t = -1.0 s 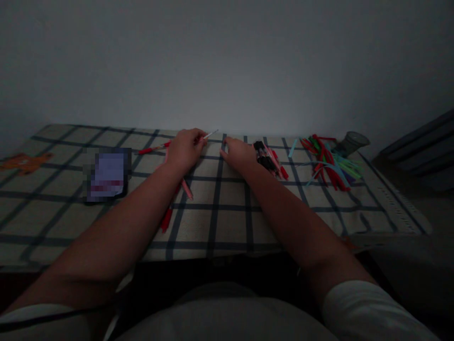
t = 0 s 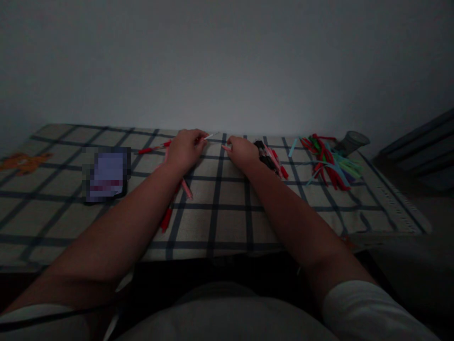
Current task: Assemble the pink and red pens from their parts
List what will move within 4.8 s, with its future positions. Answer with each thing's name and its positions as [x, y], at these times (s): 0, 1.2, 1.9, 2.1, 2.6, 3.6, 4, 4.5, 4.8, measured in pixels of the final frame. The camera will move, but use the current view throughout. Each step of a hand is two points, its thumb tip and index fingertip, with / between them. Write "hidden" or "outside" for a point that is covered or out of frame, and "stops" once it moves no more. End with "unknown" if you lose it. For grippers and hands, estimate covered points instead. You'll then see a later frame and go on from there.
right hand: [227, 147]/[228, 144] [222, 139]/[218, 139] [223, 139]/[219, 140] [225, 140]/[223, 142] [224, 149]/[225, 153] [225, 148]/[226, 152] [225, 148]/[225, 152] [230, 137]/[223, 135] [219, 139]/[215, 138]

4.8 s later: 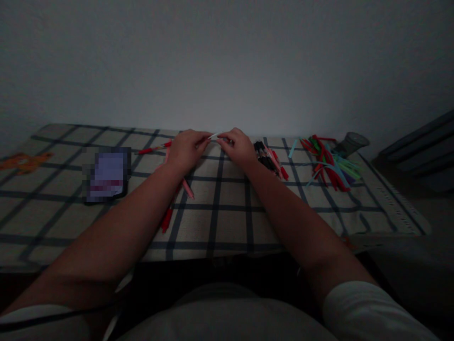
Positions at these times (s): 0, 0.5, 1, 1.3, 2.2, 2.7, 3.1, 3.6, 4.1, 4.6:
white pen refill: [214, 136] [218, 136] [221, 133] [220, 133] [224, 133] [229, 126] [230, 129] [222, 136] [221, 140] [222, 142]
right hand: [220, 140]/[216, 138] [215, 139]/[212, 138] [221, 128]/[219, 137] [214, 135]/[214, 137] [213, 134]/[216, 135] [224, 124]/[221, 123] [224, 128]/[220, 125] [221, 143]/[219, 145] [224, 146]/[219, 139] [229, 145]/[226, 144]

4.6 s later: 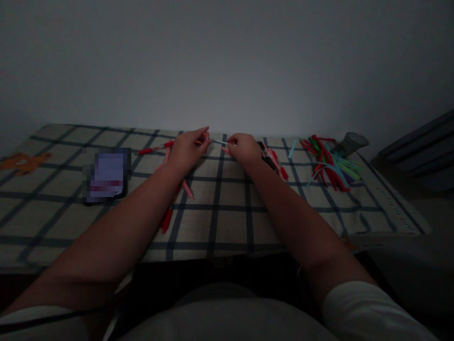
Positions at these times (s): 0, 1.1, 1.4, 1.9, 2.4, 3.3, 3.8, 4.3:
white pen refill: [222, 142] [224, 150] stops
left hand: [209, 141]/[209, 129] [210, 143]/[211, 135] [211, 143]/[210, 139] [212, 147]/[213, 144] [214, 149]/[215, 147] stops
right hand: [229, 145]/[226, 145] [233, 154]/[232, 154] [231, 154]/[232, 155] [225, 151]/[227, 151] [225, 151]/[226, 150] [225, 153]/[224, 152] [224, 152]/[225, 154] [224, 151]/[226, 155]

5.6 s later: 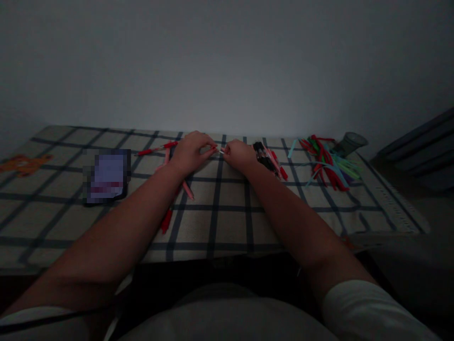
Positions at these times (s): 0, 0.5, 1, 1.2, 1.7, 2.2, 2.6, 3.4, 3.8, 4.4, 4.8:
white pen refill: [222, 152] [222, 149] [226, 140] [229, 144] [232, 133] [229, 133] [222, 135] stops
right hand: [224, 152]/[226, 155] [226, 151]/[226, 153] [227, 143]/[227, 145] [228, 139]/[226, 140] [234, 119]/[236, 126] [227, 120]/[232, 128] [217, 135]/[223, 138] stops

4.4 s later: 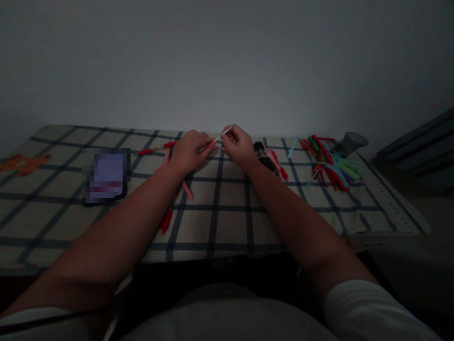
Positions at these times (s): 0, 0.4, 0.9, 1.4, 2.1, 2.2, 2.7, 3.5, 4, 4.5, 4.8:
white pen refill: [223, 134] [223, 135] [223, 135] [222, 134] [221, 135] [221, 135] [221, 137] [220, 138] [234, 127] stops
pink pen barrel: hidden hidden hidden hidden [207, 157] [207, 158] [208, 157] [209, 158] [203, 157] [207, 143] [203, 140]
left hand: [215, 146]/[214, 146] [216, 146]/[214, 147] [215, 146]/[215, 146] [215, 145]/[215, 145] [219, 141]/[218, 154] [221, 141]/[220, 153] [221, 144]/[220, 151] [222, 143]/[222, 151] [220, 143]/[213, 143] [216, 145]/[207, 142] [209, 133]/[200, 132]
right hand: [218, 136]/[221, 137] [217, 137]/[220, 139] [216, 138]/[220, 140] [215, 135]/[221, 137] [214, 128]/[223, 139] [214, 129]/[223, 138] [212, 129]/[222, 140] [210, 129]/[220, 144] [235, 112]/[233, 127] [234, 111]/[236, 128] [238, 111]/[238, 127]

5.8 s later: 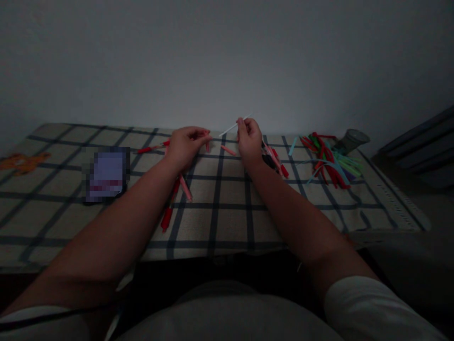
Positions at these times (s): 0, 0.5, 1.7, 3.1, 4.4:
left hand: [211, 139]/[207, 135] [210, 137]/[210, 133] [206, 127]/[203, 124] [207, 133]/[201, 134] [217, 142]/[217, 142]

